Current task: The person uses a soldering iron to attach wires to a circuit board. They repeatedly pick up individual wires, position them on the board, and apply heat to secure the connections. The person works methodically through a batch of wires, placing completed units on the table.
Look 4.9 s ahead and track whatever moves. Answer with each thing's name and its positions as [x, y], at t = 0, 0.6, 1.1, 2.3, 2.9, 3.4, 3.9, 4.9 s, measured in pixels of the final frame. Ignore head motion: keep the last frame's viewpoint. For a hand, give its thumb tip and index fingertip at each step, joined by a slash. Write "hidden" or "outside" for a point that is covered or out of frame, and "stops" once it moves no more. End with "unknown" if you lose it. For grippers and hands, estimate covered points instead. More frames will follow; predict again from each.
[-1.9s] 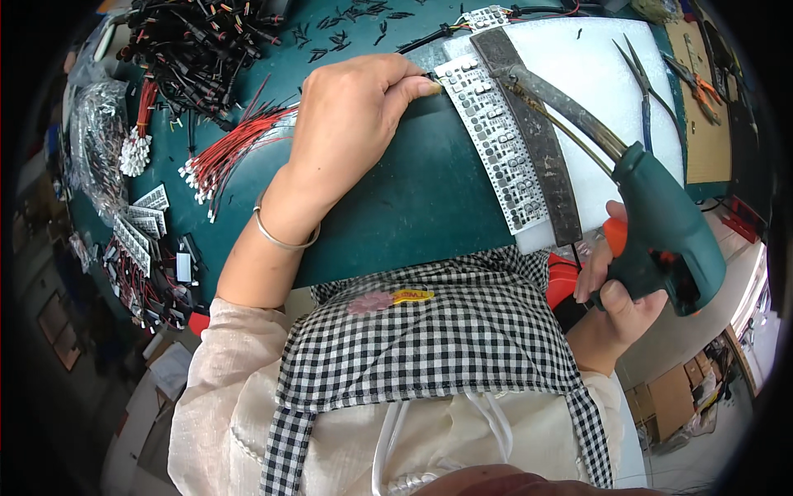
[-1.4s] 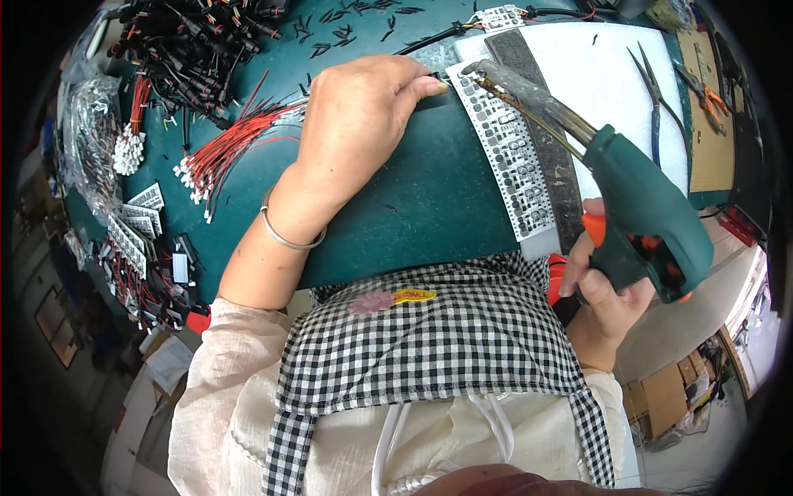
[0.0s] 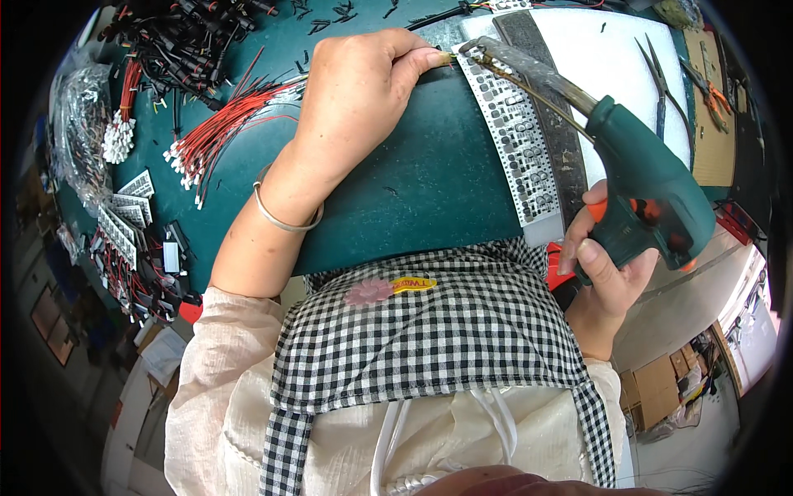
green soldering gun with orange trigger: [642, 174] [667, 175] [655, 192] [665, 191] [656, 207] [627, 196] [616, 192] [656, 213]
left hand: [435, 56]/[427, 48] [441, 60]/[432, 51] [440, 65]/[429, 56] [442, 74]/[432, 55] [451, 70]/[430, 63] [454, 72]/[428, 66] [451, 73]/[425, 74] [439, 73]/[438, 60]
right hand: [589, 230]/[609, 175] [611, 242]/[624, 171] [601, 257]/[623, 187] [609, 251]/[626, 183] [597, 266]/[620, 196] [565, 261]/[594, 202] [552, 254]/[582, 202] [593, 270]/[620, 202]

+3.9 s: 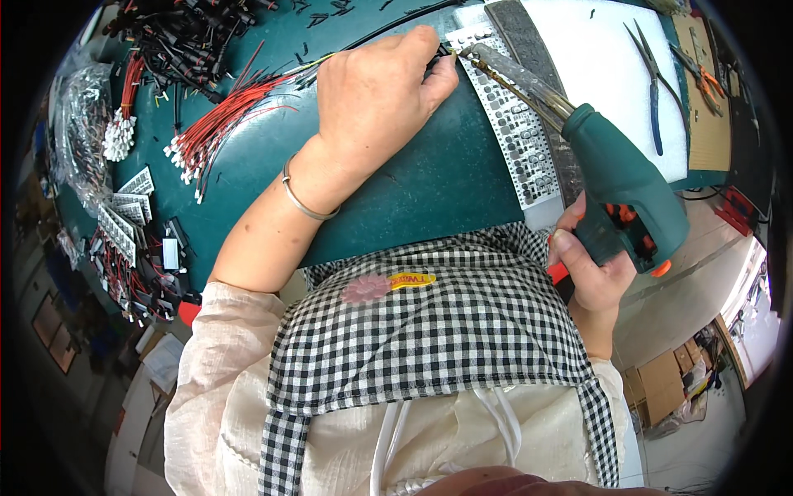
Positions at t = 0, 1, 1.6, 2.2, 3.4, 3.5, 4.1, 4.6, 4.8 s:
green soldering gun with orange trigger: [615, 171] [655, 190] [630, 184] [612, 175] [676, 185] [677, 183] [692, 180] [693, 182] [696, 156]
short black connector cable: [440, 53] [441, 52] [446, 54] [448, 56] [451, 54] [449, 53] [396, 73] stops
short black connector cable: hidden hidden hidden hidden hidden hidden hidden outside [489, 169]
left hand: [446, 61]/[420, 63] [434, 62]/[432, 49] [426, 58]/[439, 46] [423, 58]/[437, 49] [427, 60]/[440, 51] [427, 62]/[437, 53] outside unknown
right hand: [555, 237]/[582, 183] [597, 249]/[619, 183] [570, 246]/[600, 187] [557, 239]/[578, 193] [612, 250]/[619, 167] [614, 249]/[622, 164] [633, 243]/[645, 167] [624, 249]/[644, 166] [605, 209]/[640, 133]

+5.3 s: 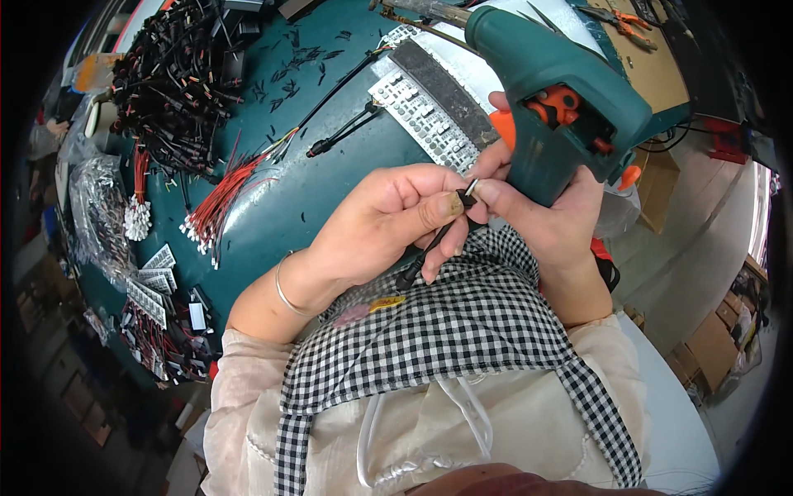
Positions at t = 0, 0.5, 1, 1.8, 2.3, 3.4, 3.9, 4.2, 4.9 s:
green soldering gun with orange trigger: [551, 74] [551, 80] [560, 83] [559, 77] [555, 74] [539, 72] [585, 84] [596, 147] [568, 142]
short black connector cable: [439, 236] [438, 243] [463, 200] [434, 191] [446, 175] [454, 173] [386, 122] [385, 112] [384, 115]
left hand: [460, 190]/[479, 218] [457, 192]/[478, 235] [463, 188]/[476, 219] [459, 194]/[453, 183] [459, 187]/[454, 178] [451, 179]/[445, 170] [386, 131]/[373, 130] [379, 123]/[365, 121] [380, 122]/[368, 121]
right hand: [483, 183]/[494, 98] [482, 193]/[485, 109] [483, 186]/[498, 99] [485, 183]/[498, 97] [481, 179]/[491, 106] [485, 157]/[491, 94] [549, 164]/[549, 103] [569, 225]/[581, 147] [546, 218]/[557, 150]

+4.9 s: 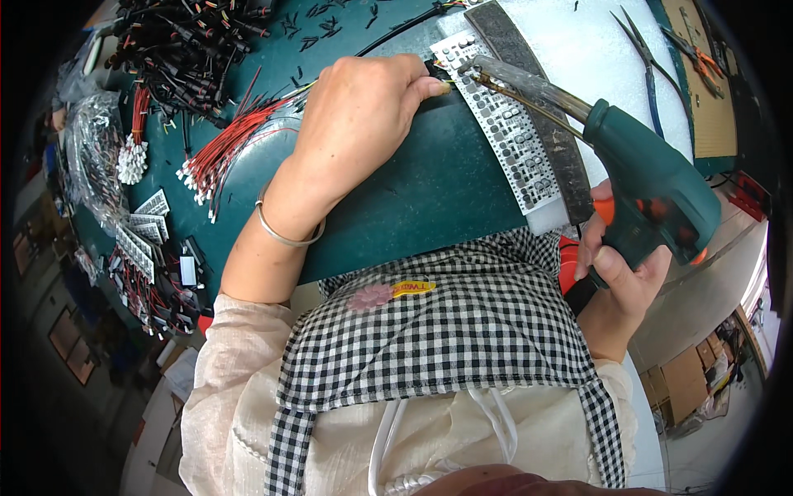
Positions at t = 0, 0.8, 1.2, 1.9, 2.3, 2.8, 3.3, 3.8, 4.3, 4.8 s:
green soldering gun with orange trigger: [642, 171] [655, 169] [654, 179] [639, 181] [632, 183] [644, 181] [660, 176] [635, 176] [677, 177] [676, 189]
right hand: [604, 247]/[622, 171] [601, 242]/[623, 172] [607, 255]/[625, 183] [592, 254]/[622, 183] [586, 252]/[616, 186] [596, 249]/[625, 180] [608, 246]/[629, 176] [588, 249]/[620, 176] [625, 249]/[637, 173] [625, 256]/[636, 181]

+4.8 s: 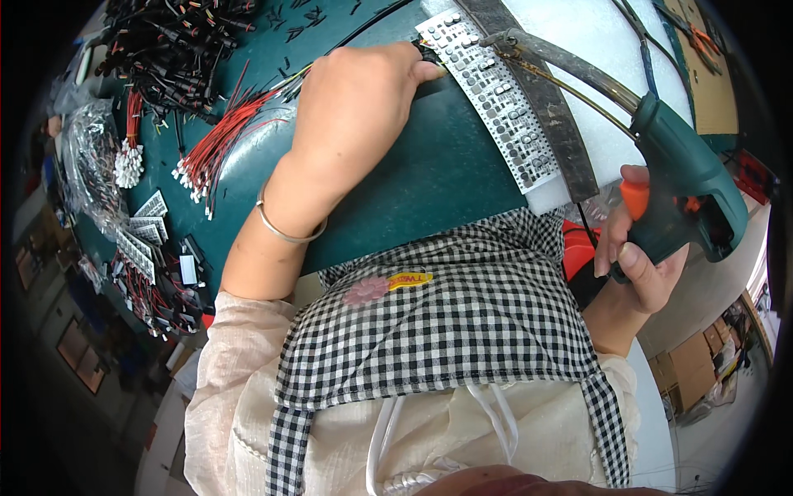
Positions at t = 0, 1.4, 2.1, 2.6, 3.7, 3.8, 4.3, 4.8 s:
green soldering gun with orange trigger: [679, 164] [649, 196] [631, 193] [616, 185] [658, 175] [660, 177] [658, 185] [658, 185]
right hand: [630, 234]/[637, 158] [586, 255]/[611, 185] [564, 253]/[583, 197] [551, 246]/[571, 201] [590, 244]/[609, 171] [591, 247]/[609, 171] [595, 250]/[620, 178] [591, 251]/[626, 176]

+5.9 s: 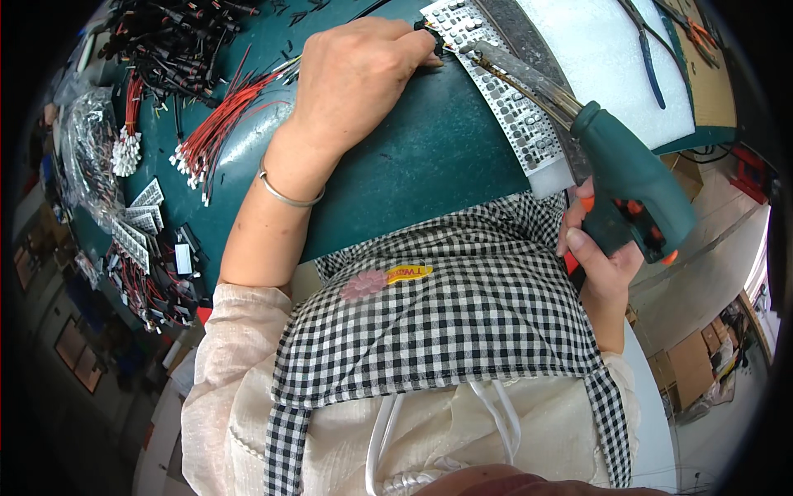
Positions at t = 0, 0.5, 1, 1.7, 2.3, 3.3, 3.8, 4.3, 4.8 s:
green soldering gun with orange trigger: [622, 167] [628, 165] [621, 167] [668, 156] [668, 154] [623, 163] [654, 165] [674, 153] [680, 150]
right hand: [568, 233]/[589, 176] [570, 227]/[594, 170] [565, 228]/[585, 179] [607, 232]/[616, 151] [606, 223]/[621, 144] [571, 228]/[590, 170] [590, 234]/[609, 161] [615, 231]/[619, 146] [616, 227]/[621, 138]

